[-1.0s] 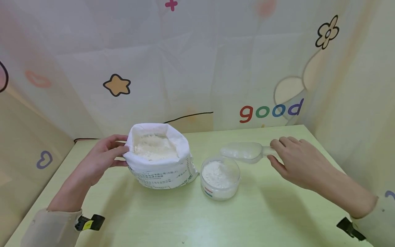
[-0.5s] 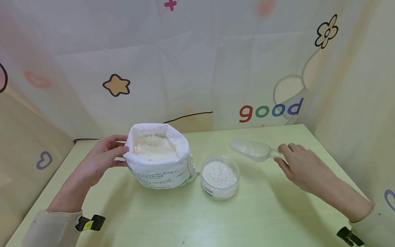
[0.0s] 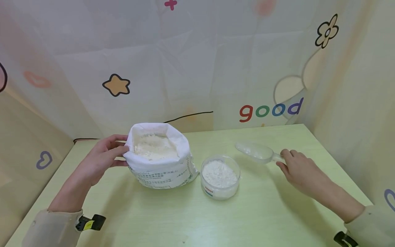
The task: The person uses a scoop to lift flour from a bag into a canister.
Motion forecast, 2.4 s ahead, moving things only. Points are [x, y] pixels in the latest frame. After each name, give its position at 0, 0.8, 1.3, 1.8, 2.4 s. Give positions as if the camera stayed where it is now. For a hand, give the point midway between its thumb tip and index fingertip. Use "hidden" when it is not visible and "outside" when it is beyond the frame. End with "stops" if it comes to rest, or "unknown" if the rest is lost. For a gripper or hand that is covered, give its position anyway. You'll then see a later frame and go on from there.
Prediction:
right hand: [276, 160] [279, 169] [273, 173] [270, 178] unknown

